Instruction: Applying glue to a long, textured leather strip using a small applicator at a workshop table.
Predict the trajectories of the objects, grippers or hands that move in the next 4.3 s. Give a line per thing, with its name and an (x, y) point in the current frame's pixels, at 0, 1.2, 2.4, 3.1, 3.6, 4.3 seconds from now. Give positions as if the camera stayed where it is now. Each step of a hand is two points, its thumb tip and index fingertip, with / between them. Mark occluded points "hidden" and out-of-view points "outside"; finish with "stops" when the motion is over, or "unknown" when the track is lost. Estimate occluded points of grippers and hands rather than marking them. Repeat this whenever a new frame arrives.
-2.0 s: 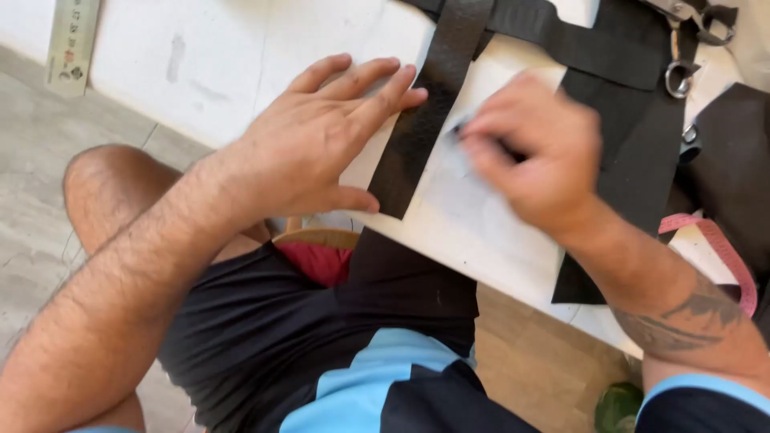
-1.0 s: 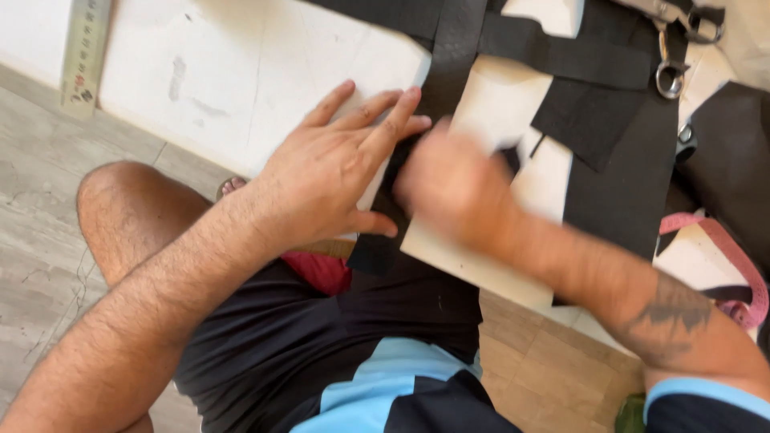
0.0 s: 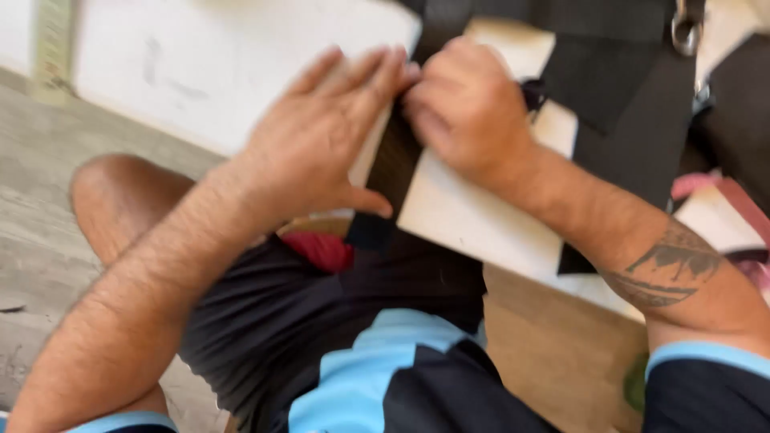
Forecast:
long textured dark leather strip: (405, 130) (441, 52) (433, 45) (412, 102) (424, 80) (432, 51)
small black cloth applicator: (529, 94) (462, 177) (484, 115) (539, 78) (416, 125) (404, 123)
left hand: (380, 215)/(401, 61) (391, 187)/(420, 32) (376, 204)/(415, 46) (381, 207)/(414, 48) (381, 207)/(418, 47) (387, 205)/(409, 57)
right hand: (408, 92)/(423, 112) (430, 175)/(432, 172) (370, 156)/(381, 159) (420, 69)/(433, 80) (419, 126)/(427, 120) (421, 122)/(411, 124)

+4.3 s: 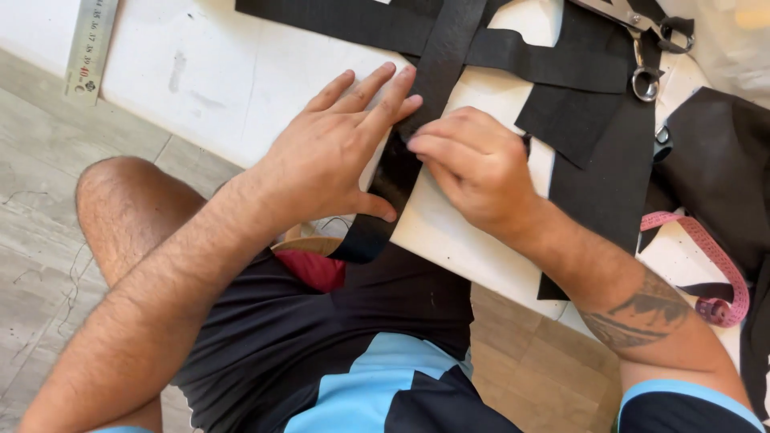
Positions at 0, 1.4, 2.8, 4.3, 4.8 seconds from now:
long textured dark leather strip: (433, 87) (431, 90) (408, 133) (428, 118) (436, 113)
small black cloth applicator: (407, 144) (399, 141) hidden (464, 141) (478, 134)
left hand: (384, 222)/(413, 90) (379, 239)/(410, 84) (369, 245)/(410, 89) (372, 257)/(414, 99) (366, 266)/(423, 106)
right hand: (421, 144)/(413, 145) (405, 140)/(405, 144) (433, 111)/(432, 127) (398, 182)/(394, 183) (402, 164)/(412, 176)

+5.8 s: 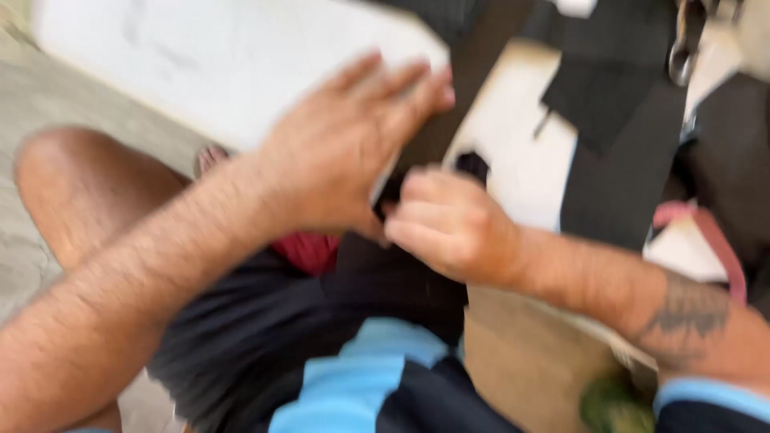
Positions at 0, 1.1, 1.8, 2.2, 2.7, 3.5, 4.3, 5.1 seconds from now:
long textured dark leather strip: (436, 132) (430, 153) (440, 151) (442, 146) (422, 183) (434, 194) (449, 172) (476, 180)
small black cloth applicator: (469, 167) hidden (508, 162) (494, 160) (538, 116) (471, 109) (496, 100) (567, 154)
left hand: (376, 238)/(445, 89) (377, 246)/(453, 78) (402, 239)/(485, 96) (394, 246)/(482, 70) (404, 246)/(474, 83) (414, 248)/(445, 152) (431, 232)/(423, 179) (474, 168)/(510, 117)
right hand: (384, 225)/(399, 232) (510, 92)/(497, 117) (410, 201)/(432, 217) (407, 208)/(423, 224) (453, 143)/(448, 153) (473, 109)/(476, 131) (483, 77)/(487, 98) (561, 109)/(567, 116)

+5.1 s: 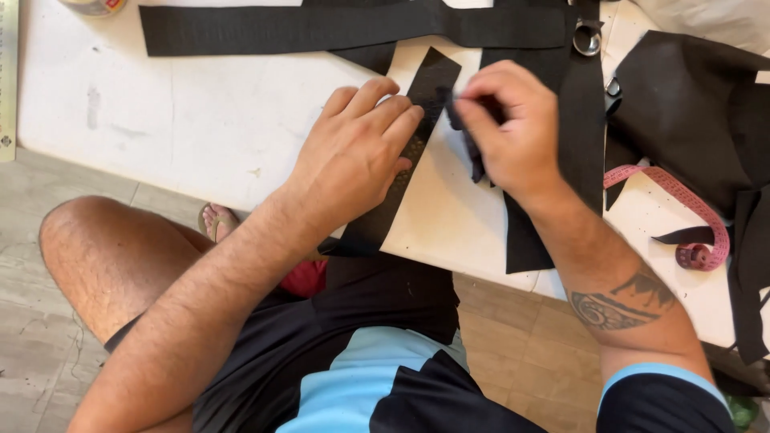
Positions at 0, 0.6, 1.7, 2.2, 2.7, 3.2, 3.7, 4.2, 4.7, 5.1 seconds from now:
long textured dark leather strip: (403, 174) (390, 173) (394, 178) (377, 183) (372, 185) (389, 179) (394, 182) (387, 187) (372, 229) (392, 174)
small black cloth applicator: (474, 135) (435, 145) (423, 117) hidden hidden hidden hidden hidden hidden (442, 134)
left hand: (403, 165)/(413, 113) (401, 203)/(389, 83) (396, 226)/(406, 78) (394, 224)/(407, 82) (395, 220)/(407, 80) (399, 226)/(403, 80) (402, 232)/(408, 85) (402, 236)/(406, 89) (400, 237)/(408, 93) (399, 233)/(409, 76)
right hand: (458, 96)/(464, 101) (405, 138)/(413, 138) (414, 112)/(422, 114) (393, 161)/(398, 169) (369, 174)/(390, 186) (399, 116)/(411, 135) (406, 120)/(413, 139) (399, 153)/(406, 161) (369, 188)/(386, 191) (426, 94)/(433, 101)

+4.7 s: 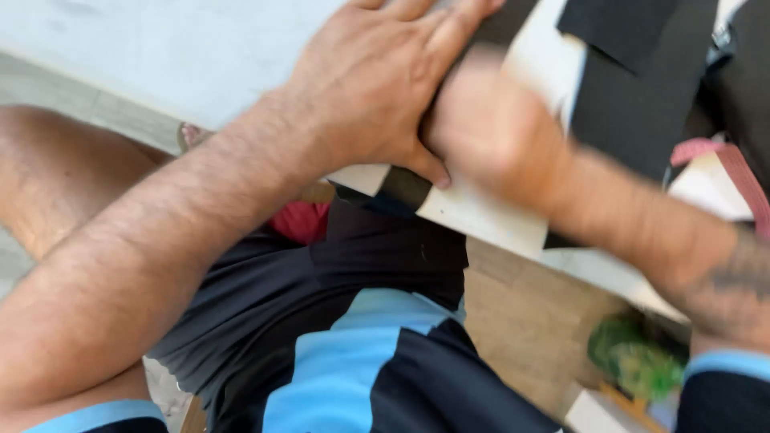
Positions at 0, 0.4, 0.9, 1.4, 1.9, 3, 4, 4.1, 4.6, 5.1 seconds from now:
long textured dark leather strip: (409, 183) (449, 114) (435, 138) (436, 142) (412, 191) (431, 152) (445, 149) (443, 172) (445, 147) (444, 153)
small black cloth applicator: hidden (526, 65) (460, 107) hidden hidden hidden (465, 64) (436, 96) (512, 98) (509, 104)
left hand: (438, 195)/outside (440, 191)/outside (421, 187)/outside (427, 186)/outside (416, 192)/outside (421, 192)/outside (445, 188)/(402, 199) (444, 176)/(402, 195) (443, 183)/(412, 181) (434, 175)/(415, 172)
right hand: (420, 131)/(436, 136) outside/(525, 12) (463, 119)/(465, 119) (460, 105)/(453, 113) (421, 151)/(442, 154) (461, 87)/(457, 102) (466, 56)/(489, 90) (445, 112)/(434, 117) (514, 8)/(522, 37) (543, 60)/(544, 75)

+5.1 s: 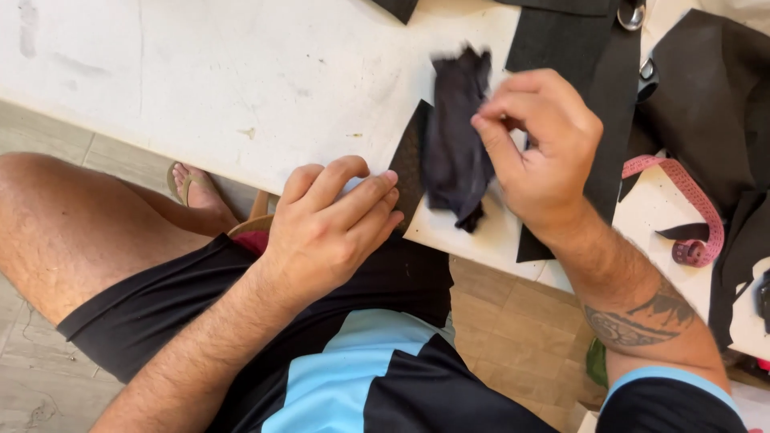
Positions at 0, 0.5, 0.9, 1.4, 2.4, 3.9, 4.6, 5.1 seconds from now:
long textured dark leather strip: (408, 180) (403, 209) (399, 208) (413, 171) (464, 148) (447, 96) (434, 116) (427, 120)
small black cloth applicator: (458, 138) (416, 129) (412, 140) (525, 110) (661, 141) (218, 85) (237, 94) (476, 151)
left hand: (401, 199)/(384, 198) (402, 199)/(381, 199) (399, 195)/(369, 215) (403, 202)/(387, 198) (314, 229)/(328, 210) (291, 187)/(201, 120) (295, 188)/(205, 128) (306, 196)/(232, 121)
right hand: (482, 103)/(483, 115) (411, 143)/(406, 153) (400, 163)/(399, 167) (526, 80)/(540, 100) (629, 64)/(633, 59) (203, 33)/(226, 54) (233, 72)/(250, 87) (488, 136)/(470, 126)

